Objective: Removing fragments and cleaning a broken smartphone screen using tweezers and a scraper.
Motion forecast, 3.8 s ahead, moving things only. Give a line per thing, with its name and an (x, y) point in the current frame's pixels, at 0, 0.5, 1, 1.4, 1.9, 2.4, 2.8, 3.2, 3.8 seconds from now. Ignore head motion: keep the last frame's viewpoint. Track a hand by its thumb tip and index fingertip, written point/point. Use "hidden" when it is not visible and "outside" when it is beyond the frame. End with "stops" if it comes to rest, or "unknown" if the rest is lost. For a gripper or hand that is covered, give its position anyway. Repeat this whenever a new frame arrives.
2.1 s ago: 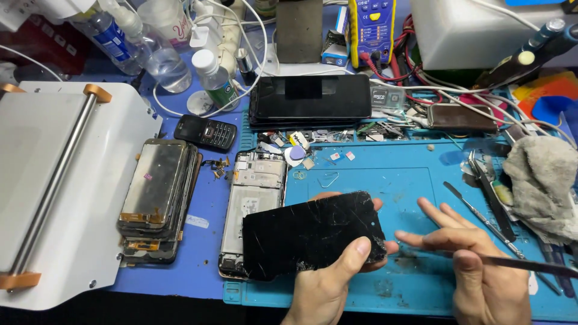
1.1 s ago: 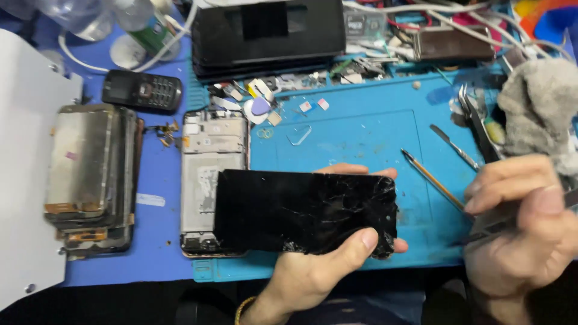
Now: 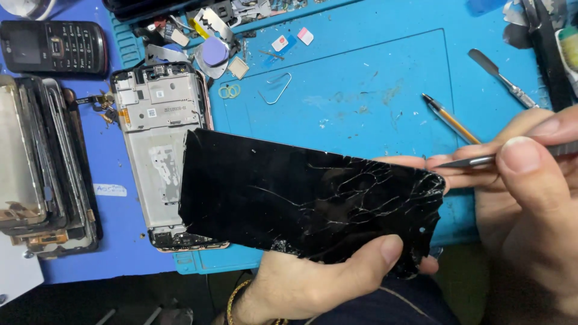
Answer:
cracked black smartphone screen: (311, 200) (313, 202) (316, 203) (326, 199) (310, 203) (316, 204) (293, 208) (284, 234) (281, 231)
flat metal scalpel: (522, 155) (527, 157) (525, 127) (523, 118) (539, 142) (541, 154) (560, 168) (545, 237) outside
left hand: (396, 247)/(408, 177) (392, 244)/(409, 176) (394, 254)/(408, 171) (392, 254)/(406, 192) (392, 253)/(403, 178) (397, 251)/(411, 182) (378, 248)/(387, 168) (371, 272)/(373, 178) (371, 271)/(363, 168)
right hand: (517, 148)/(532, 139) (519, 147)/(530, 133) (496, 134)/(498, 139) (492, 131)/(497, 146) (509, 132)/(516, 111) (494, 145)/(517, 124) (532, 140)/(550, 144) (433, 196)/(441, 206) (507, 182)/(502, 187)

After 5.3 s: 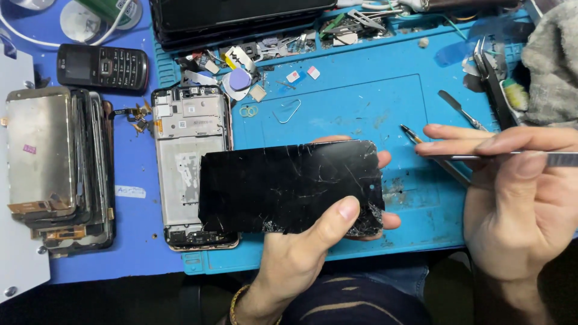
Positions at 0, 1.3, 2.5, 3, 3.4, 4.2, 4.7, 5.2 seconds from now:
cracked black smartphone screen: (291, 190) (293, 191) (302, 194) (305, 190) (306, 192) (298, 201) (303, 196) (306, 192)
flat metal scalpel: (515, 158) (524, 153) (502, 169) (482, 161) (476, 166) (476, 165) (478, 162) (482, 162)
left hand: (350, 199)/(346, 141) (352, 203)/(347, 143) (369, 221)/(374, 165) (368, 216)/(377, 169) (369, 219)/(378, 169) (376, 218)/(382, 177) (374, 219)/(385, 192) (371, 218)/(383, 186)
right hand: (537, 157)/(489, 155) (545, 166)/(498, 160) (520, 186)/(496, 172) (473, 154)/(467, 161) (465, 165)/(481, 148) (459, 160)/(473, 157) (455, 159)/(473, 150) (464, 155)/(464, 139)

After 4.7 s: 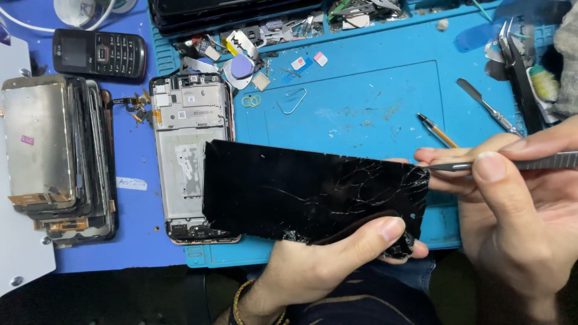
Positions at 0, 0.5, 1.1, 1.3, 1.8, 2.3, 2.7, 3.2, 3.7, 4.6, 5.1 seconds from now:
cracked black smartphone screen: (314, 196) (317, 193) (315, 194) (302, 191) (275, 190) (299, 217) (315, 218) (317, 201) (317, 199) stops
flat metal scalpel: (517, 164) (520, 163) (520, 164) (528, 160) (483, 251) (555, 207) (556, 177) (542, 170) (526, 177) (523, 184) (511, 186)
left hand: (394, 226)/(405, 194) (391, 225)/(404, 187) (391, 226)/(404, 190) (372, 207)/(380, 163) (333, 196)/(337, 135) (385, 243)/(396, 175) (404, 248)/(405, 181) (403, 227)/(400, 155) (403, 225)/(401, 156) (395, 227)/(395, 163) (390, 228)/(399, 189)
right hand: (490, 159)/(512, 150) (498, 154)/(499, 135) (500, 152)/(515, 128) (507, 151)/(524, 138) (419, 197)/(412, 181) (470, 182)/(468, 173) (502, 166)/(547, 165) (540, 165)/(545, 161) (516, 163)/(522, 156) (523, 182)/(525, 171) (509, 182)/(511, 178)

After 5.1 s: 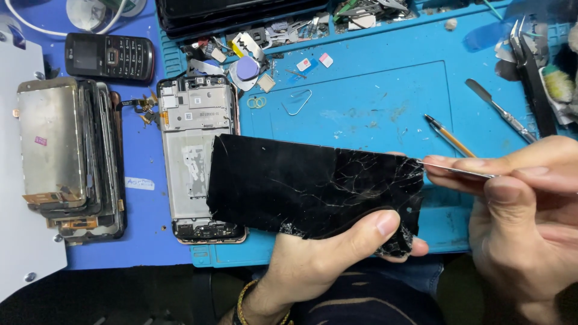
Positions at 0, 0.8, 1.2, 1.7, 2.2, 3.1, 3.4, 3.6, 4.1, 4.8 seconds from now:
cracked black smartphone screen: (314, 191) (311, 207) (309, 207) (308, 216) (310, 215) (311, 196) (311, 191) (311, 194) stops
flat metal scalpel: (510, 180) (566, 194) outside outside (576, 177) (522, 173) (515, 171) stops
left hand: (388, 219)/(398, 183) (393, 241)/(407, 196) (391, 239)/(405, 188) (391, 249)/(405, 191) (402, 246)/(410, 193) (392, 219)/(399, 189) (393, 214)/(400, 185) (393, 217)/(400, 189) (395, 224)/(405, 191) (395, 222)/(404, 196)
right hand: (508, 175)/(510, 172) (549, 176)/(556, 169) (559, 186)/(572, 168) (555, 195)/(570, 183) (548, 165)/outside (511, 171)/(540, 154) (500, 170)/(523, 164) (497, 169)/(523, 160) (505, 170)/(524, 162) (496, 164)/(519, 149)

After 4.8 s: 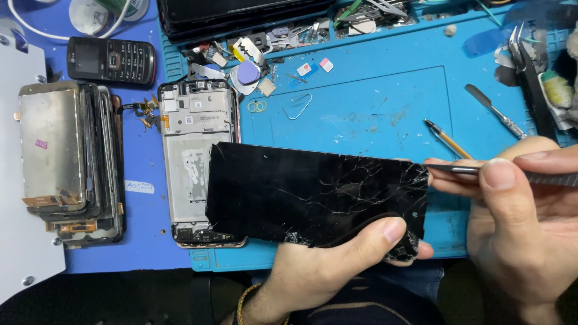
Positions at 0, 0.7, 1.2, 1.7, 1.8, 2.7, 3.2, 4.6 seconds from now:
flat metal scalpel: (518, 176) (519, 171) (515, 170) (516, 166) (516, 166) (519, 178) (526, 173) (523, 188)
left hand: (398, 225)/(407, 199) (400, 228)/(408, 196) (399, 226)/(409, 194) (402, 226)/(411, 192) (399, 225)/(409, 192) (391, 222)/(403, 180) (390, 223)/(399, 189) (397, 223)/(410, 202)
right hand: (499, 167)/(522, 152) (500, 160)/(522, 150) (493, 159)/(512, 147) (492, 156)/(518, 142) (493, 155)/(519, 141) (493, 171)/(522, 163) (518, 160)/(537, 151) (494, 170)/(515, 184)

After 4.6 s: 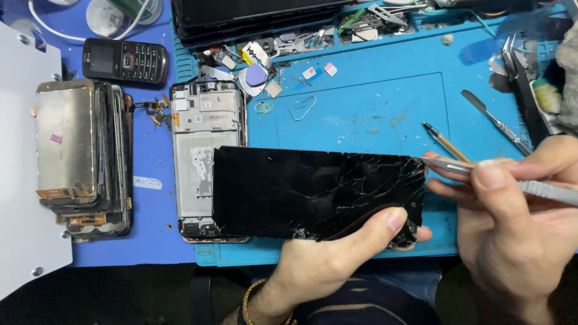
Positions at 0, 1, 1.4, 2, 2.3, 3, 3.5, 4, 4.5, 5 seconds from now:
cracked black smartphone screen: (318, 195) (318, 220) (319, 221) (318, 219) (320, 218) (318, 216) (323, 226) (321, 221) (323, 218) (272, 214)
flat metal scalpel: (515, 184) (502, 206) (501, 212) (484, 217) (494, 205) (468, 212) (454, 207) (479, 199) (477, 169) (451, 179)
left hand: (397, 216)/(409, 197) (405, 252)/(419, 204) (409, 251)/(421, 207) (407, 240)/(420, 203) (408, 241)/(415, 196) (406, 239)/(418, 205) (415, 243)/(417, 215) (409, 233)/(418, 204) (410, 234)/(420, 201) (345, 205)/(349, 155)
right hand: (488, 168)/(508, 181) (447, 208)/(434, 177) (445, 208)/(441, 182) (451, 200)/(449, 178) (442, 194)/(461, 150) (428, 180)/(448, 164) (428, 179)/(451, 163) (433, 188)/(446, 163) (448, 175)/(454, 162) (433, 183)/(445, 163)

